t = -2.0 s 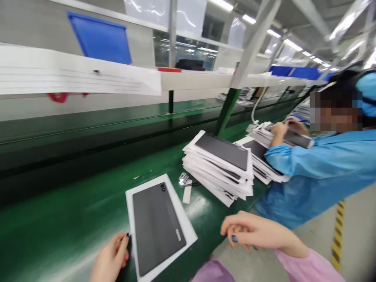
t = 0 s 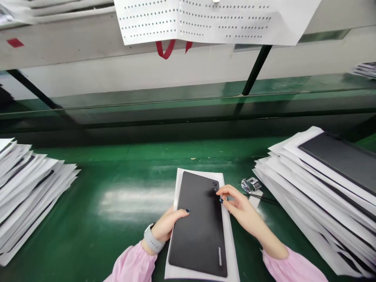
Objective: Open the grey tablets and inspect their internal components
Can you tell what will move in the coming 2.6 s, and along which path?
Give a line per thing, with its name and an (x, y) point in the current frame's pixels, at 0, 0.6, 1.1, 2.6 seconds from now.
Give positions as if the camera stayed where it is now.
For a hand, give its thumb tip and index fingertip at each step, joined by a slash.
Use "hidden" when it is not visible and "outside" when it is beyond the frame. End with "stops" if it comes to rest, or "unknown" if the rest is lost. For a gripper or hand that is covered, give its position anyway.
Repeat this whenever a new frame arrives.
grey tablet: (200, 223) (191, 205) (197, 204) (202, 215)
white foam sheet: (229, 235) (197, 254) (205, 257) (193, 204)
left hand: (190, 211)/(190, 207) (169, 196)/(181, 198) (170, 194)/(185, 197) (187, 231)/(198, 214)
right hand: (221, 200)/(217, 197) (221, 197)/(216, 208) (216, 206)/(214, 204) (211, 219)/(207, 208)

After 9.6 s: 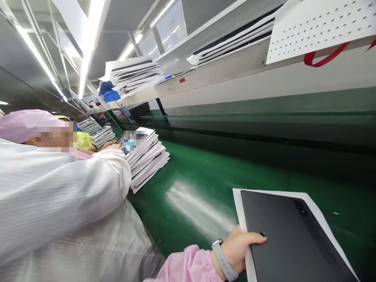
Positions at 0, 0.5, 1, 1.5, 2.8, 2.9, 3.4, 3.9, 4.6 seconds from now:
grey tablet: (291, 239) (296, 266) (310, 271) (284, 253) (286, 252) (283, 249) (295, 264) (300, 267) (298, 274)
white foam sheet: (320, 221) (322, 232) outside outside (239, 210) (236, 207) (239, 202) (243, 204) (243, 245)
left hand: (269, 240)/(270, 229) (265, 236)/(266, 230) (268, 231)/(278, 238) (257, 221)/(276, 233) (260, 238)/(267, 240) (257, 237)/(266, 239) (251, 225)/(274, 236) (253, 223)/(280, 235) (250, 225)/(280, 241)

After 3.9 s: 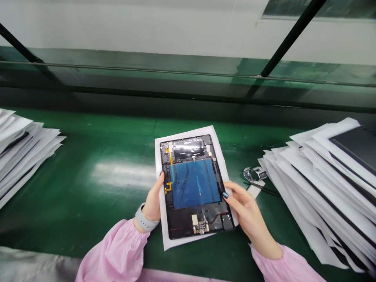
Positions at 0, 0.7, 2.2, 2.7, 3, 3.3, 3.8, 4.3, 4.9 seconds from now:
grey tablet: (194, 186) (194, 190) (198, 194) (200, 195) (202, 199) (202, 205) (202, 207) (197, 189) (198, 193)
white foam sheet: (159, 161) (162, 194) (234, 202) (235, 188) (241, 180) (247, 180) (249, 181) (229, 182) (233, 186)
left hand: (167, 173)/(185, 172) (169, 173)/(186, 175) (173, 174)/(189, 177) (171, 178)/(185, 178) (169, 179)/(184, 179) (169, 181)/(183, 179) (168, 181)/(181, 179) (171, 178)/(185, 176) (169, 178)/(183, 176)
right hand: (223, 192)/(218, 185) (224, 192)/(221, 172) (222, 195)/(215, 184) (226, 201)/(219, 188) (232, 213)/(224, 196) (235, 230)/(220, 196) (237, 237)/(216, 194) (219, 193)/(213, 186) (223, 196)/(213, 187)

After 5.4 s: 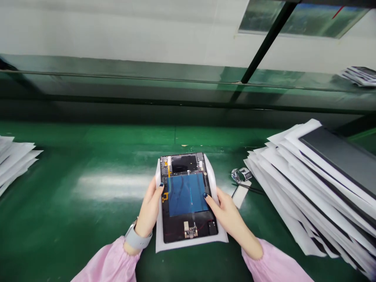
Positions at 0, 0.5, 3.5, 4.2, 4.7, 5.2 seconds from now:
white foam sheet: (213, 184) (207, 166) stops
grey tablet: (342, 158) (342, 158) (171, 192) (183, 205) (185, 210) (183, 204)
white foam sheet: (326, 166) (326, 166) (128, 200) (134, 197) (137, 190) (187, 252)
right hand: (205, 193)/(201, 194) (217, 190)/(218, 180) (195, 228)/(187, 201) (222, 198)/(215, 196) (212, 196)/(204, 197) (212, 189)/(202, 194)

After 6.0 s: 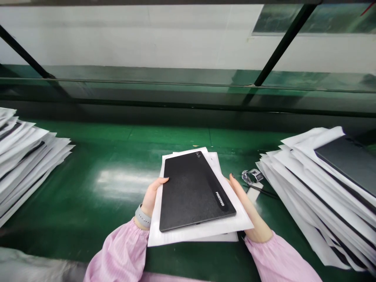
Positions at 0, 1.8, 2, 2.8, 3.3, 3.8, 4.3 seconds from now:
grey tablet: (194, 192) hidden (164, 237) (187, 207) (180, 203) (178, 193) (197, 178)
white foam sheet: (197, 233) (199, 213) (194, 213) (231, 208) (219, 191) (148, 176) (180, 205)
right hand: (223, 173)/(213, 180) (215, 206)/(215, 196) (215, 205)/(214, 195) (230, 228)/(209, 204) (215, 197)/(211, 190) (208, 199)/(206, 196) (217, 211)/(211, 198)

